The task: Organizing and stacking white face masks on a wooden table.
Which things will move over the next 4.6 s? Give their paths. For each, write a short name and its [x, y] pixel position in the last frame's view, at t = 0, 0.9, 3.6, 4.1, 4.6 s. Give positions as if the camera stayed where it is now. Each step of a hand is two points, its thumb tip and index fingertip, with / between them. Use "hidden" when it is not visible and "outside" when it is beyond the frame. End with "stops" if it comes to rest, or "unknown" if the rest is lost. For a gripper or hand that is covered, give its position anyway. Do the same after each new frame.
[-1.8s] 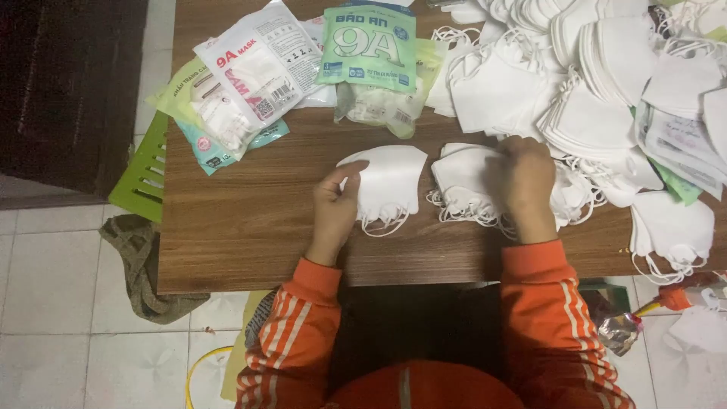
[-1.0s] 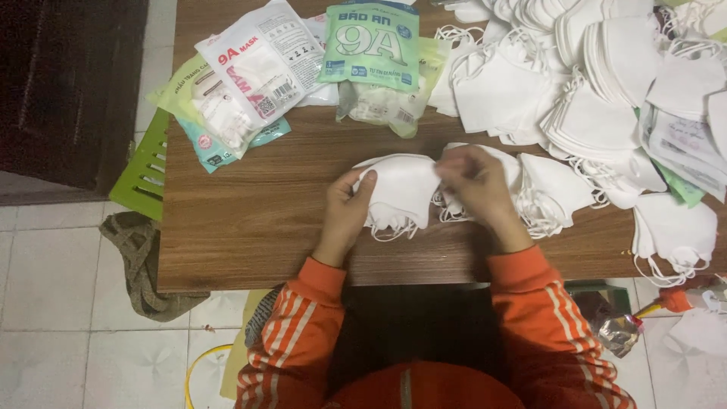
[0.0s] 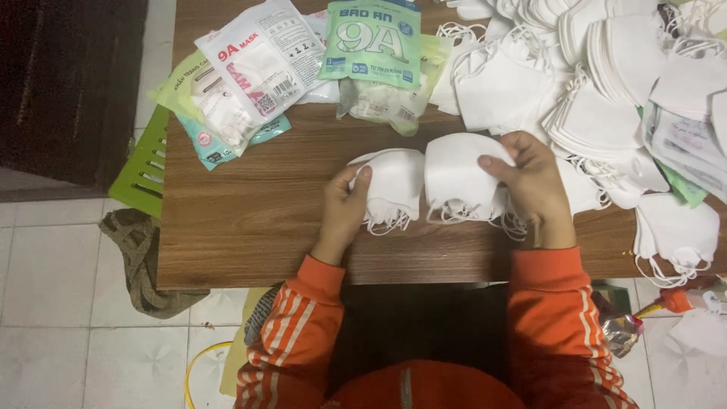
stack of white face masks: [391, 187] [398, 191] [394, 196] [403, 194] [403, 222]
white face mask: [463, 170] [402, 184] hidden hidden hidden
left hand: [367, 167]/[374, 162] [369, 168]/[379, 167] [366, 174]/[375, 190] [370, 177]/[382, 166] [378, 189]/[392, 180]
right hand: [475, 157]/[488, 147] [482, 178]/[491, 151] unknown

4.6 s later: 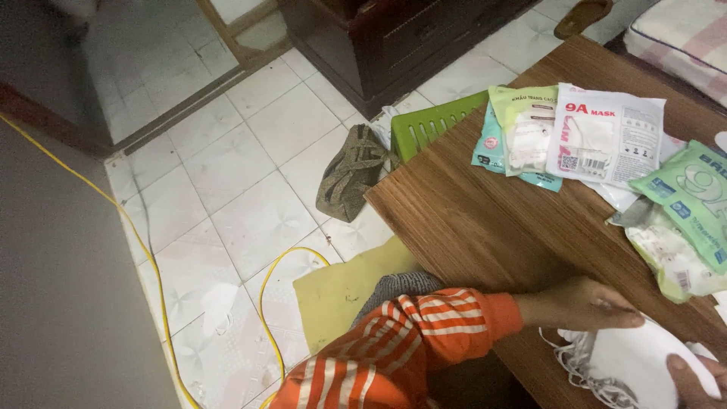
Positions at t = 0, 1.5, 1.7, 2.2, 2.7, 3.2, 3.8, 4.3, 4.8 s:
stack of white face masks: [619, 361] [622, 335] [625, 334] [623, 329] [615, 340] [635, 340] [617, 329] [627, 327] [618, 326]
white face mask: [642, 358] [634, 334] [636, 333] hidden hidden hidden hidden hidden hidden
white face mask: hidden [701, 394] [701, 394] outside [640, 353] [645, 338] hidden hidden hidden
white face mask: hidden hidden hidden hidden hidden [712, 396] [712, 396] outside [692, 391]
left hand: [640, 318]/[640, 320] [619, 290]/[628, 294] [616, 290]/[629, 294] [619, 291]/[630, 289] [634, 306]/[646, 305] [633, 300]/[641, 297] [617, 288]/[625, 287] [622, 283]/[634, 281] [625, 288]/[634, 287]
right hand: [673, 357]/[682, 356] outside outside outside [663, 361]/[680, 363] outside outside outside outside

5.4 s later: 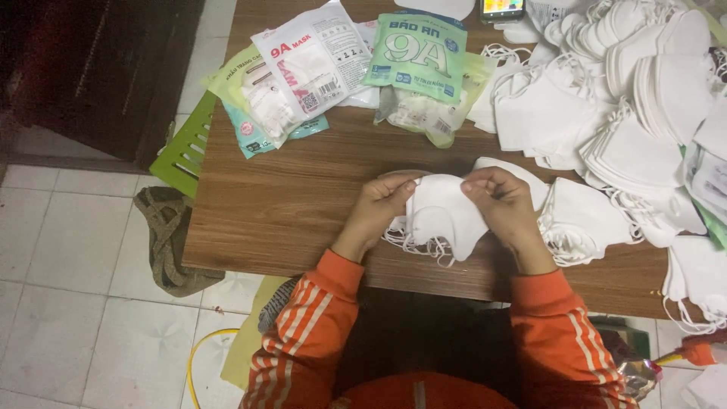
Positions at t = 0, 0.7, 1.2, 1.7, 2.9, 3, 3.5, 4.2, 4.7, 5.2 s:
stack of white face masks: [418, 216] [421, 216] [418, 209] [420, 217] [419, 201] [417, 200] [420, 215] [421, 202] [417, 196] [420, 213]
white face mask: [445, 211] [446, 209] [474, 205] [442, 217] [421, 196] hidden hidden hidden hidden hidden
white face mask: hidden hidden hidden [514, 182] [495, 185] [489, 192] [441, 215] [428, 193] hidden hidden
white face mask: hidden hidden hidden hidden hidden hidden [507, 188] [507, 188] [511, 182] [451, 208]
left hand: [415, 181]/[422, 172] [420, 185]/[426, 177] [411, 181]/[419, 176] [417, 187]/[426, 181] [404, 181]/[409, 168] [405, 180]/[410, 168] [423, 190]/[425, 183] [399, 171]/[400, 167] [393, 170]/[397, 169] [412, 177]/[418, 177]
right hand: [464, 186]/[466, 179] [462, 183]/[464, 179] [499, 176]/[501, 172] [455, 192]/[457, 186] [521, 171]/[527, 166] [517, 174]/[522, 168] [455, 196]/[457, 192] [510, 195]/[521, 176] [539, 172]/[548, 163] [470, 188]/[473, 181]

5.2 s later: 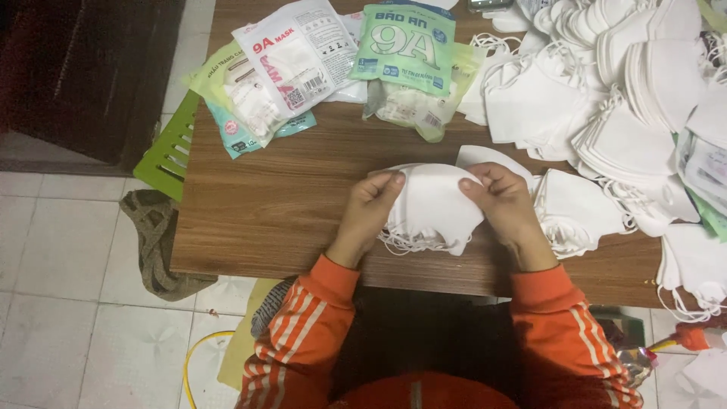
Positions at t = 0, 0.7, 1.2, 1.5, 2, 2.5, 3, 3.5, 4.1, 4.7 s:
stack of white face masks: [411, 209] [414, 211] [409, 204] [410, 206] [410, 193] [408, 193] [419, 211] [351, 148] [408, 187] [414, 198]
bunch of white face masks: hidden hidden hidden hidden hidden hidden hidden [410, 201] [512, 170] [496, 163]
white face mask: [441, 204] [433, 205] [457, 191] [451, 193] [414, 185] hidden hidden hidden hidden hidden
white face mask: [488, 159] [488, 159] [488, 159] [488, 159] [488, 159] [490, 168] [438, 212] hidden hidden hidden
white face mask: hidden hidden hidden hidden hidden hidden hidden hidden [522, 163] [483, 195]
left hand: [402, 173]/[409, 173] [400, 179]/[409, 178] [389, 172]/[396, 171] [392, 169]/[402, 171] [395, 180]/[384, 147] [390, 171]/[390, 162] [419, 190]/[416, 183] [314, 146]/[325, 139] [380, 165]/[384, 164] [405, 174]/[411, 174]
right hand: [462, 182]/[465, 175] [448, 186]/[453, 176] [496, 182]/[499, 171] [490, 180]/[493, 170] [490, 173]/[499, 163] [517, 158]/[524, 149] [455, 187]/[458, 181] [401, 200]/[432, 163] [530, 177]/[558, 144] [490, 179]/[503, 167]

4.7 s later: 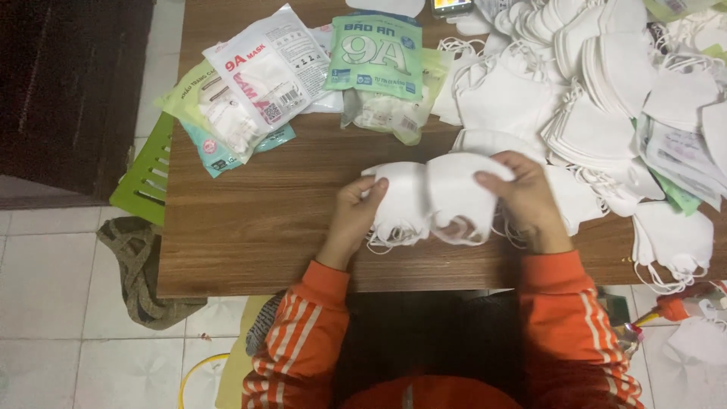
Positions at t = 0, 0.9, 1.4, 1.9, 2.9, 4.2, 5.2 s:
stack of white face masks: [398, 202] [397, 186] [398, 191] [402, 198] [407, 205] stops
white face mask: [463, 193] [403, 181] hidden hidden hidden hidden hidden
white face mask: hidden hidden hidden hidden [486, 159] [417, 194] hidden
left hand: [387, 180]/[392, 179] [372, 176]/[376, 179] [369, 185]/[372, 188] [378, 186]/[378, 192] [392, 185]/[389, 181] stops
right hand: [468, 177]/[479, 165] outside outside [482, 48]/[471, 20] [510, 154]/[515, 143] [497, 170]/[518, 138] [502, 171]/[513, 149]

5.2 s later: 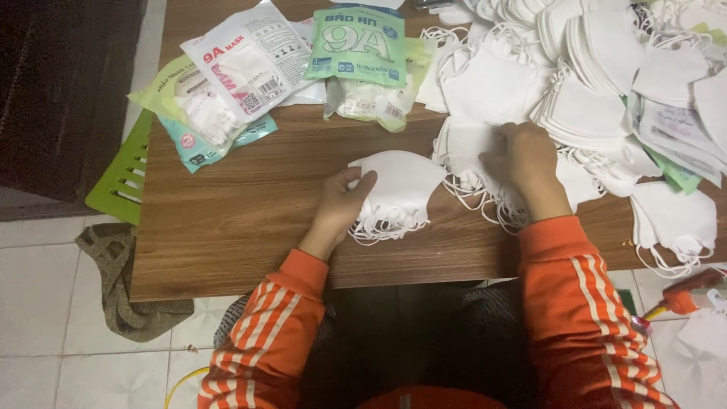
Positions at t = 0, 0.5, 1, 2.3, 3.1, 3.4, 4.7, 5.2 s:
stack of white face masks: [395, 190] [395, 189] [386, 197] [396, 189] [383, 192] [393, 205] [390, 198] [395, 198]
white face mask: [470, 148] [486, 132] [419, 172] [400, 180] hidden hidden hidden hidden
white face mask: hidden hidden hidden [469, 146] [445, 164] [409, 193] hidden hidden
right hand: [490, 155]/[500, 132] [499, 129]/[510, 120] [431, 163]/[437, 147] [490, 145]/[498, 127] [459, 139]/[463, 128] [416, 167]/[418, 155] [435, 160]/[438, 148] [429, 156]/[432, 149]

